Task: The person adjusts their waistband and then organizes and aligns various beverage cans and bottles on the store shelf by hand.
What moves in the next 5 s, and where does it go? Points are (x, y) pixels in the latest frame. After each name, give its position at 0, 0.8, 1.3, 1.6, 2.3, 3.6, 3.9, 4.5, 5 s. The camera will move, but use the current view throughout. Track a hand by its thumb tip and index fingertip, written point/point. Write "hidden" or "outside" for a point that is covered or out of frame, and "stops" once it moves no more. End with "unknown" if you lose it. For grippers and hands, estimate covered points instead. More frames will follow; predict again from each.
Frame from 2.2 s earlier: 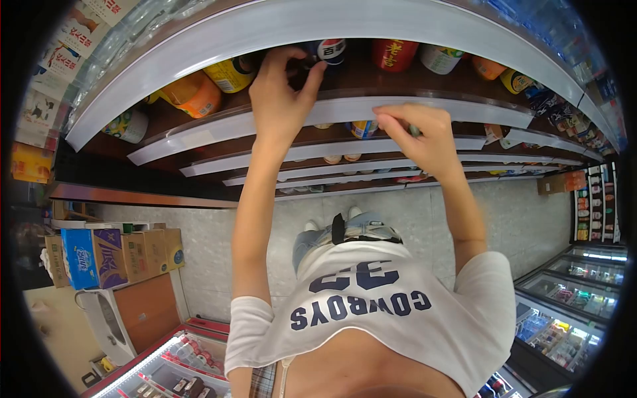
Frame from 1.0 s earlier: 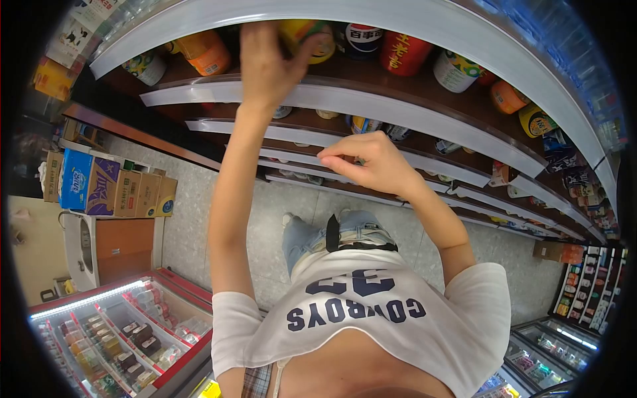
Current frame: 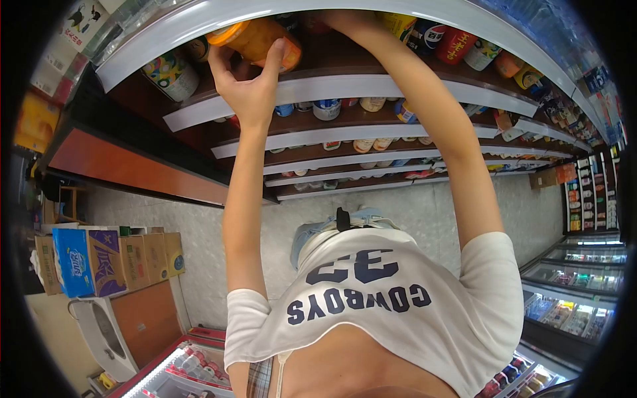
orange fruit jar: (256, 43) (187, 73) (212, 53) (211, 51) (213, 52) (219, 55) (219, 55) (214, 54) (205, 62)
yellow drink can: hidden (249, 42) (279, 37) (298, 28) hidden hidden (317, 21) stops
red herbal tea can: (317, 22) (331, 30) stops
dark blue can: hidden hidden hidden hidden hidden (273, 42) (326, 30) (349, 26) (349, 26)
left hand: (284, 43)/(232, 30) (197, 65)/(169, 63) (236, 52)/(189, 39) (240, 54)/(187, 42) (240, 55)/(186, 45) (296, 52)/(247, 34) (337, 42)/(302, 19) (246, 49)/(183, 49) (232, 68)/(178, 64)
right hand: outside (277, 55)/(296, 19) (267, 38)/(307, 10) (279, 42)/(292, 32) (262, 21)/outside (301, 29)/(317, 26) (404, 54)/(406, 59) (344, 87)/(342, 71) (214, 27)/outside

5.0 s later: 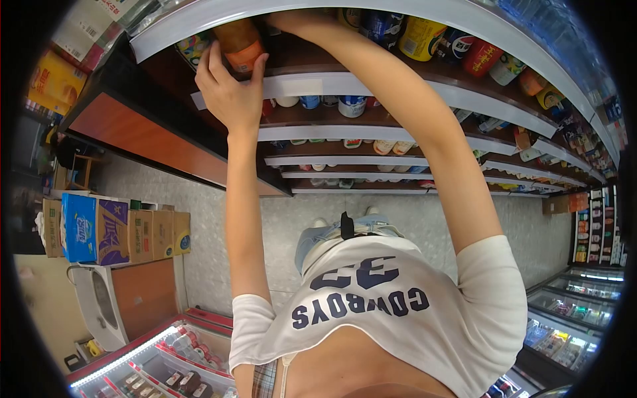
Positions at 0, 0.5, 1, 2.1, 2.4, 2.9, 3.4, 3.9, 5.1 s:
orange fruit jar: (240, 45) (252, 37) (256, 21) hidden hidden hidden hidden hidden hidden
green and white patterned can: (194, 50) (194, 50) (204, 51) (241, 30) (241, 33) (241, 33) (241, 33) (241, 33) hidden
dark blue can: hidden (318, 34) (320, 31) (320, 31) (320, 31) (320, 31) (286, 30) (298, 32) hidden
yellow pineapple beer can: hidden hidden (223, 37) (258, 43) (254, 42) (207, 48) (206, 48) (206, 48) hidden
left hand: (265, 54)/(214, 44) (261, 55)/(233, 44) (227, 52)/(191, 49) (244, 40)/(219, 32) (210, 47)/(198, 41) (212, 57)/(182, 46) (272, 51)/(246, 32) (197, 190)/(306, 138) unknown
right hand: (251, 13)/outside (309, 36)/(331, 1) (244, 54)/(243, 35) (255, 47)/(264, 23) (260, 29)/(257, 13) (237, 51)/(235, 32) (282, 54)/(310, 26) outside/(449, 371) unknown

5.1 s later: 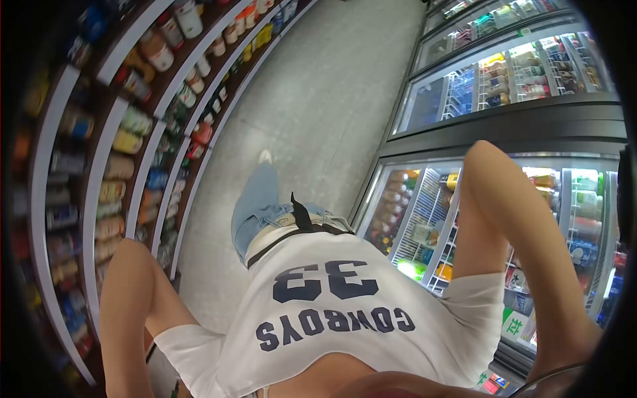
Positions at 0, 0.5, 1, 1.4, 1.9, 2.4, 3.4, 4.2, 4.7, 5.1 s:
blue 28+ coffee bottle: hidden hidden hidden hidden hidden hidden hidden (63, 52) (74, 49) (85, 47)

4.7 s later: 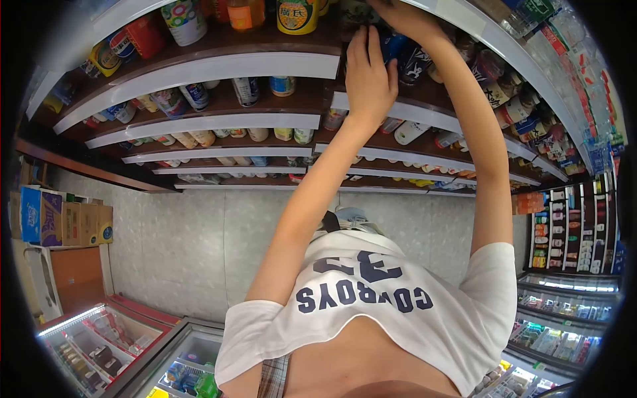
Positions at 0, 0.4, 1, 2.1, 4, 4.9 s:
yellow pineapple beer can: (297, 16) (300, 9) (255, 16) (197, 22) (208, 22) (208, 22)
yellow pineapple beer can: (321, 6) (316, 5) (309, 3) (284, 12) hidden (249, 4)
blue 28+ coffee bottle: (363, 52) (370, 65) stops
left hand: (391, 60)/(374, 31) (326, 19)/outside (284, 29)/(221, 11) (215, 34)/(173, 7) unknown
right hand: (368, 1)/outside (328, 2)/outside (301, 4)/outside (274, 13)/outside unknown

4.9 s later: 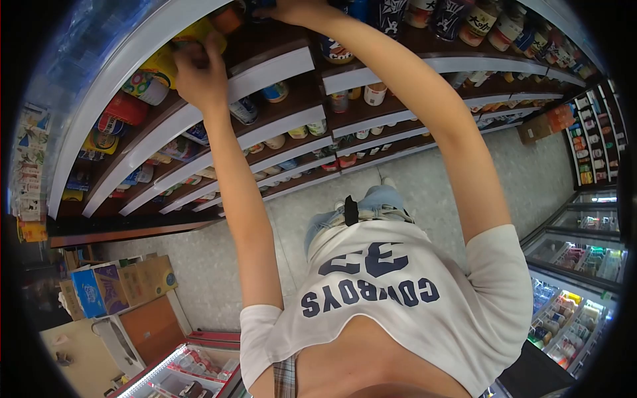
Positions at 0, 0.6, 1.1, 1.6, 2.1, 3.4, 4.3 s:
blue 28+ coffee bottle: (337, 47) (339, 33) (344, 33) (356, 34) (360, 36) (362, 30) (380, 29)
cream-label coffee bottle: hidden outside (316, 3) (319, 6) (332, 8) stops
left hand: (215, 36)/(199, 52) (368, 45)/(319, 33) (370, 47)/(320, 35) (372, 52)/(318, 36) (370, 50)/(322, 38) (393, 51)/(321, 20) (386, 55)/(329, 23)
right hand: (258, 9)/outside outside outside outside outside outside outside

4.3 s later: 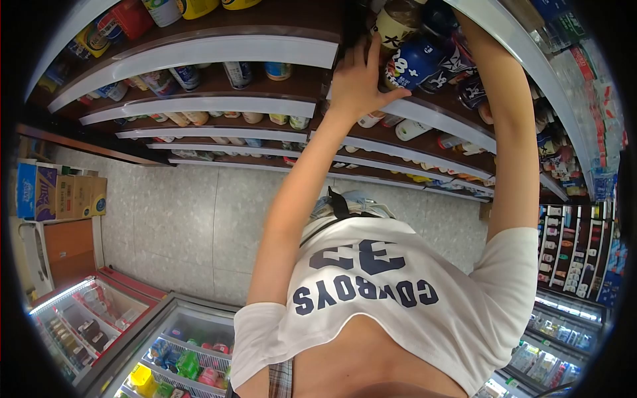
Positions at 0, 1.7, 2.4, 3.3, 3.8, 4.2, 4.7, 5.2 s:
blue 28+ coffee bottle: (412, 64) (386, 60) (397, 58) (398, 17) stops
cream-label coffee bottle: (397, 24) hidden (438, 28) (441, 36) (448, 49) (458, 71) stops
purple-label bottle with white cap: (451, 63) (451, 63) (451, 63) (451, 63) (446, 51) (462, 102) (467, 111) (478, 83)

